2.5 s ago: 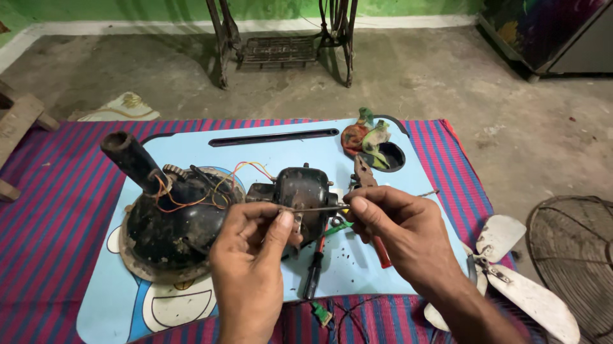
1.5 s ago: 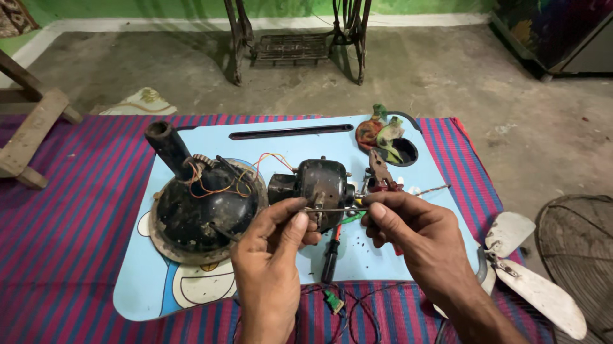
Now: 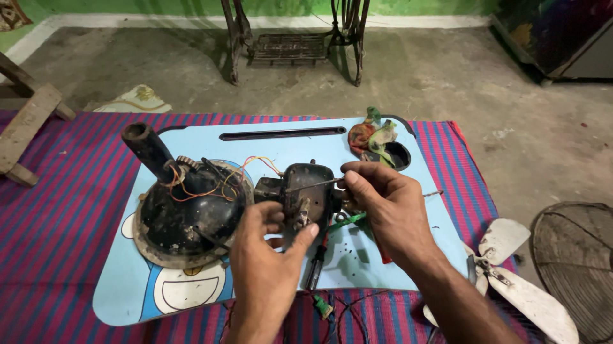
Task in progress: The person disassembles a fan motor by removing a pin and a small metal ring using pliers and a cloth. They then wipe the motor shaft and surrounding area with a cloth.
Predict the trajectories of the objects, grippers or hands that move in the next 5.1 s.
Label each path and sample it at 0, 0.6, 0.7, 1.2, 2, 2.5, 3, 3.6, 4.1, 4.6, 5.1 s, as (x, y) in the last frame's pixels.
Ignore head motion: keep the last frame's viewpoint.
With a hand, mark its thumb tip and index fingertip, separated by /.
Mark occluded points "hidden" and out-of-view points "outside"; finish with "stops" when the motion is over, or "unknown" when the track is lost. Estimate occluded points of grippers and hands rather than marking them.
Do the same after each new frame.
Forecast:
long thin metal bolt: (315, 184) (320, 186) (322, 184) (338, 174) (338, 149) (323, 123) (304, 130) (298, 135) (298, 139) (305, 136) (308, 132)
left hand: (312, 227)/(278, 204) (310, 230)/(295, 221) (308, 223)/(293, 213) (304, 204)/(294, 203) (300, 205)/(283, 196) (301, 202)/(267, 175) (306, 208)/(266, 174) (303, 205)/(276, 173) (301, 206)/(275, 173) (289, 194)/(272, 171) (272, 193)/(259, 169)
right hand: (352, 177)/(344, 170) (355, 179)/(347, 175) (357, 180)/(350, 174) (377, 167)/(366, 167) (355, 187)/(349, 168) (315, 245)/(323, 142) (313, 238)/(313, 146) (313, 232)/(313, 149) (315, 232)/(310, 152) (317, 236)/(321, 150) (315, 230)/(328, 147)

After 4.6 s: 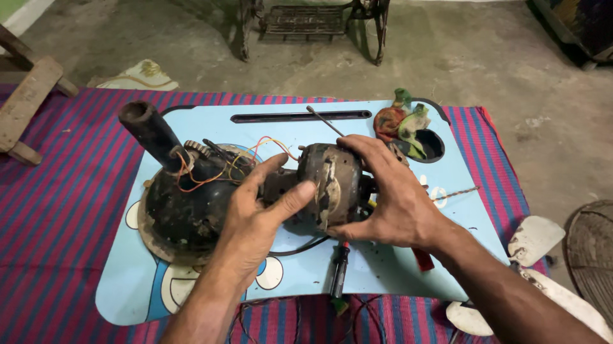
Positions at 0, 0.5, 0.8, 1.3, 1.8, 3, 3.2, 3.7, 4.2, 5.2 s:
long thin metal bolt: (327, 122) (330, 118) (330, 116) (324, 117) hidden hidden hidden hidden hidden (358, 135)
left hand: (308, 187)/(287, 160) (288, 185)/(273, 158) (287, 178)/(271, 158) (282, 164)/(270, 158) (281, 161)/(271, 166) (283, 157)/(273, 171) (281, 159)/(270, 174) (281, 160)/(267, 175) (282, 160)/(272, 178) (274, 176)/(251, 168)
right hand: (335, 233)/(343, 139) (335, 228)/(350, 135) (345, 210)/(356, 135) (354, 180)/(351, 138) (344, 178)/(351, 139) (338, 163)/(346, 150) (333, 161)/(348, 151) (333, 158)/(336, 150) (331, 156)/(331, 153) (372, 153)/(371, 138)

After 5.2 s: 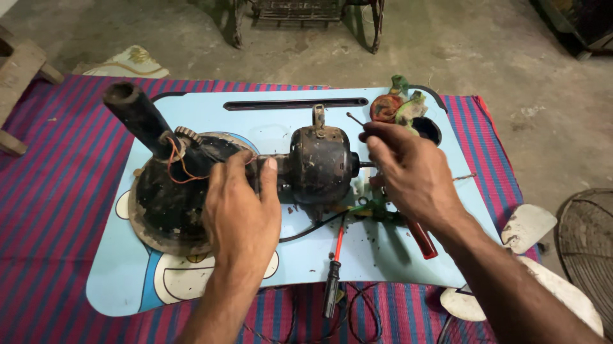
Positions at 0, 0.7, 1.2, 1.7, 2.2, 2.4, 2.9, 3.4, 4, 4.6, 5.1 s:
long thin metal bolt: (356, 120) (380, 165) (342, 189) (334, 196) (334, 198) (334, 197) (339, 198) (339, 194) (339, 192) (336, 188) (328, 186)
left hand: (270, 162)/(247, 154) (304, 193)/(296, 164) (303, 200)/(303, 181) (301, 202)/(303, 193) (298, 200)/(303, 194) (297, 201)/(303, 195) (304, 197)/(309, 197) (310, 204)/(308, 181) (301, 194)/(308, 191) (299, 194)/(304, 183) (295, 183)/(299, 174)
right hand: (371, 139)/(370, 124) (414, 160)/(391, 159) (391, 183)/(373, 184) (375, 193)/(364, 193) (374, 193)/(363, 190) (375, 199)/(365, 187) (376, 203)/(370, 190) (379, 197)/(371, 187) (375, 197)/(368, 186) (369, 192)/(363, 178) (362, 190)/(354, 190)

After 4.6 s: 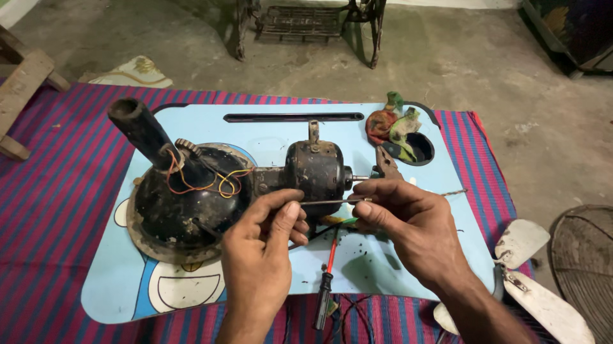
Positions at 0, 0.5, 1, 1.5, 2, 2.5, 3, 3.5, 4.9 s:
long thin metal bolt: (330, 202) (323, 199) (326, 197) (329, 197) (331, 199) (333, 198) (329, 199) (329, 198) (374, 181)
left hand: (294, 206)/(299, 196) (290, 196)/(295, 187) (290, 193)/(295, 187) (292, 193)/(297, 188) (295, 196)/(300, 193) (295, 195)/(302, 194) (293, 193)/(299, 195) (289, 191)/(296, 197) (287, 198)/(284, 181)
right hand: (363, 206)/(357, 192) (356, 204)/(349, 203) (365, 196)/(352, 200) (361, 205)/(357, 190) (361, 205)/(361, 191) (363, 205)/(359, 192) (364, 209)/(359, 200) (367, 208)/(364, 196) (410, 183)/(406, 174)

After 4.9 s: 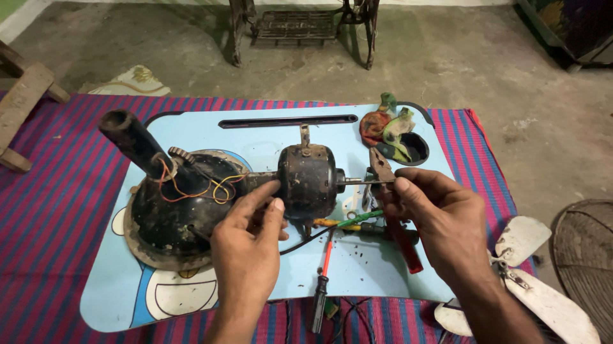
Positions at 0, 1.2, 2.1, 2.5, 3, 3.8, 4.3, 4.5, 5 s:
long thin metal bolt: (367, 183) (360, 182) (347, 182) (344, 181) (343, 181) (340, 181) hidden hidden hidden
left hand: (279, 203)/(276, 186) (283, 206)/(275, 184) (281, 208)/(273, 184) (281, 206)/(273, 185) (281, 205)/(273, 186) (278, 206)/(275, 188) (280, 205)/(276, 190) (280, 205)/(276, 190) (264, 202)/(264, 192)
right hand: (403, 184)/(399, 175) (388, 182)/(379, 180) (370, 188)/(364, 184) (362, 184)/(353, 182) (355, 183)/(348, 181) (349, 182)/(344, 180) (346, 186)/(343, 182) stops

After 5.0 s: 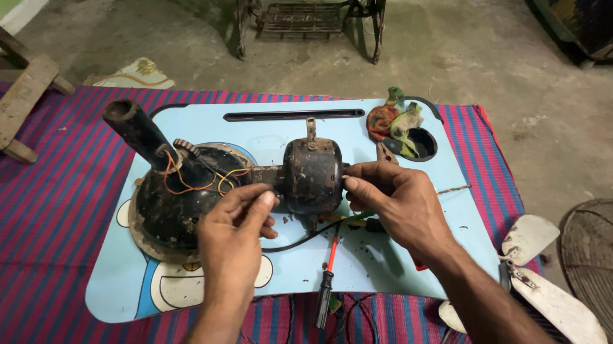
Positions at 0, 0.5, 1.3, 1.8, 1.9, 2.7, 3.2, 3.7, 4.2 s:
left hand: (269, 196)/(270, 186) (269, 186)/(270, 169) (275, 182)/(273, 169) (279, 185)/(275, 173) (278, 184)/(274, 174) (278, 183)/(274, 171) (280, 185)/(274, 169) (282, 186)/(275, 171) (283, 186)/(279, 175)
right hand: (350, 183)/(348, 176) (351, 184)/(349, 176) (351, 183)/(350, 174) (352, 184)/(349, 176) (353, 184)/(350, 177) (354, 184)/(351, 173) (355, 183)/(353, 174) (353, 180)/(355, 174) (354, 170)/(355, 177)

